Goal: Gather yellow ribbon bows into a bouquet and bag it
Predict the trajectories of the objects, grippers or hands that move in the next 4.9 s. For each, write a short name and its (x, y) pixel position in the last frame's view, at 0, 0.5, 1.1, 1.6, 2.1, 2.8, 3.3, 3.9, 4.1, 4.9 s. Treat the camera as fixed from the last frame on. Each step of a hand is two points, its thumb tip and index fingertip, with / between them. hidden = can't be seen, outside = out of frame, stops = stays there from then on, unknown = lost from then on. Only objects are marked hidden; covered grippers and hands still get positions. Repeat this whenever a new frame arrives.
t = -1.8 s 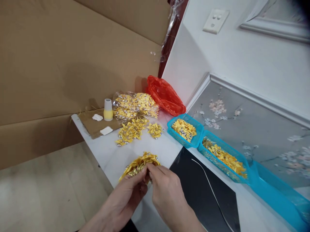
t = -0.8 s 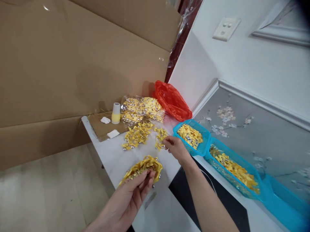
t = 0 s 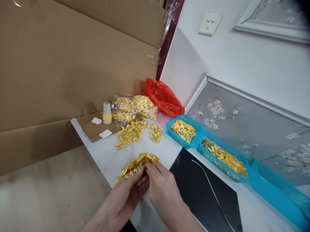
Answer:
bunch of yellow ribbon bows: (139, 166) (134, 168) (132, 171) (134, 167) (136, 167) (136, 168) (134, 170) (132, 170) (134, 169) (131, 165)
yellow ribbon bow: hidden hidden (115, 147) (147, 148) hidden hidden hidden hidden hidden hidden
left hand: (144, 169)/(145, 162) (143, 171)/(143, 166) (137, 172)/(139, 166) (137, 170)/(140, 163) (141, 169)/(142, 164) (141, 176)/(139, 169) (135, 173)/(138, 168) (134, 172)/(137, 168) (134, 172)/(138, 166) (137, 167)/(138, 159)
right hand: (150, 174)/(141, 165) (150, 163)/(143, 170) (117, 145)/(117, 152) (151, 141)/(144, 136) (148, 167)/(145, 168) (144, 179)/(132, 172) (149, 171)/(140, 161) (143, 146)/(138, 145) (143, 139)/(136, 134) (145, 162)/(140, 164)

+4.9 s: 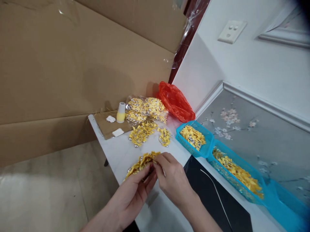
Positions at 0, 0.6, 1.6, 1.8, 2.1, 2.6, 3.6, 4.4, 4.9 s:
bunch of yellow ribbon bows: (143, 165) (142, 165) (143, 173) (144, 172) (144, 170) (146, 168) (139, 166) (129, 173) (130, 172)
yellow ribbon bow: hidden hidden (142, 144) (150, 149) (168, 150) hidden hidden hidden hidden
left hand: (149, 168)/(151, 160) (146, 168)/(148, 161) (144, 175)/(147, 171) (145, 173)/(147, 169) (146, 171)/(149, 167) (149, 170)/(152, 163) (142, 169)/(145, 165) (142, 171)/(143, 167) (142, 169)/(142, 168)
right hand: (158, 164)/(152, 166) (156, 174)/(148, 172) (145, 142)/(143, 143) (158, 143)/(153, 143) (171, 144)/(172, 147) (156, 177)/(148, 171) (149, 169)/(141, 166) (150, 176)/(134, 155) (146, 179)/(129, 166)

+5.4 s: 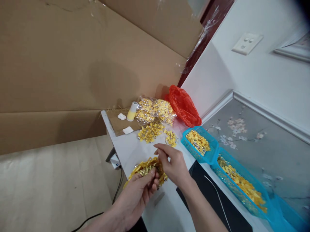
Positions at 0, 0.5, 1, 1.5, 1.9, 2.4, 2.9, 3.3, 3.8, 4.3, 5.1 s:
bunch of yellow ribbon bows: (148, 171) (149, 170) (149, 170) (154, 167) (153, 165) (153, 165) (152, 167) (151, 170) (150, 169) (152, 165) (155, 165)
yellow ribbon bow: hidden hidden (146, 140) (174, 154) hidden hidden hidden hidden hidden hidden hidden
yellow ribbon bow: hidden hidden hidden hidden hidden hidden hidden (148, 140) (152, 145) (174, 159) hidden
left hand: (156, 172)/(157, 172) (157, 171)/(158, 172) (156, 171)/(157, 170) (156, 169)/(159, 167) (156, 168)/(160, 163) (159, 167)/(161, 163) (154, 167)/(156, 167) (153, 170)/(155, 169) (153, 169)/(155, 168) (155, 164)/(157, 164) (159, 170)/(160, 169)
right hand: (160, 151)/(153, 146) (145, 135)/(145, 135) (146, 134)/(145, 135) (178, 148)/(178, 151) (167, 172)/(158, 167) (163, 175)/(155, 172) (169, 143)/(165, 142) (151, 136)/(147, 133) (158, 138)/(159, 140) (179, 158)/(178, 161) (164, 175)/(156, 172)

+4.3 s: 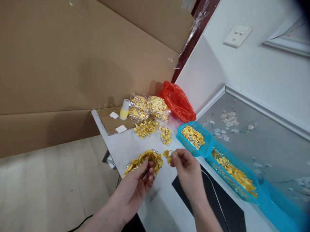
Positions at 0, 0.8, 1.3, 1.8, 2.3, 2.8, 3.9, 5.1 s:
yellow ribbon bow: hidden hidden hidden (139, 137) (159, 150) (157, 156) hidden hidden
yellow ribbon bow: hidden hidden hidden hidden hidden hidden (145, 133) (164, 156)
left hand: (149, 162)/(151, 162) (152, 168)/(153, 166) (148, 166)/(150, 164) (147, 167)/(150, 164) (149, 165)/(152, 161) (151, 166)/(153, 160) (146, 166)/(148, 161) (148, 161)/(150, 158)
right hand: (172, 155)/(171, 157) (157, 172)/(149, 170) (153, 137)/(150, 134) (143, 137)/(142, 138) (163, 152)/(160, 152) (159, 170)/(151, 167) (148, 137)/(147, 136) (168, 161)/(164, 161)

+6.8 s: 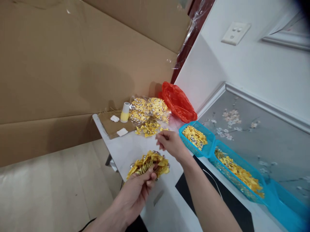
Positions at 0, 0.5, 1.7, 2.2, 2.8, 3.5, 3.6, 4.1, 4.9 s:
bunch of yellow ribbon bows: (149, 166) (150, 170) (154, 165) (153, 167) (152, 166) (154, 166) (154, 166) (155, 165) (158, 167)
yellow ribbon bow: hidden (146, 134) (167, 162) hidden hidden hidden hidden hidden hidden
yellow ribbon bow: hidden hidden hidden hidden hidden (167, 141) (168, 143) (186, 147) (176, 175)
left hand: (153, 170)/(155, 165) (153, 171)/(153, 166) (157, 168)/(157, 160) (159, 172)/(161, 164) (157, 171)/(158, 168) (154, 169)/(155, 163) (154, 169)/(155, 163) (157, 168)/(159, 163) (160, 169)/(162, 166)
right hand: (157, 136)/(155, 142) (144, 131)/(145, 131) (168, 173)/(162, 174) (165, 175)/(159, 175) (169, 176)/(163, 177) (167, 140)/(167, 141) (169, 137)/(169, 139) (192, 140)/(189, 147) (177, 170)/(166, 174)

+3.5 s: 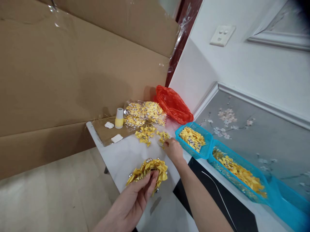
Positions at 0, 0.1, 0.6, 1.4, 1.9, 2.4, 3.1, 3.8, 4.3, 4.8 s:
bunch of yellow ribbon bows: (149, 173) (149, 173) (150, 171) (153, 174) (153, 179) (151, 179) (150, 173) (150, 175) (147, 177) (152, 173)
yellow ribbon bow: (163, 145) (164, 148) (182, 151) (171, 181) hidden hidden hidden hidden hidden hidden
left hand: (149, 176)/(150, 169) (150, 176)/(151, 170) (152, 174)/(155, 169) (155, 175)/(157, 172) (156, 182)/(158, 180) (162, 182)/(163, 181) (151, 175)/(154, 172) (155, 175)/(156, 173) (154, 177)/(156, 174) (151, 176)/(153, 171)
right hand: (164, 144)/(163, 145) (165, 140)/(166, 143) (187, 144)/(185, 150) (172, 176)/(160, 181) (159, 180)/(158, 181) (162, 172)/(158, 176) (169, 146)/(168, 150) (164, 173)/(160, 177) (161, 176)/(149, 162) (176, 171)/(174, 167)

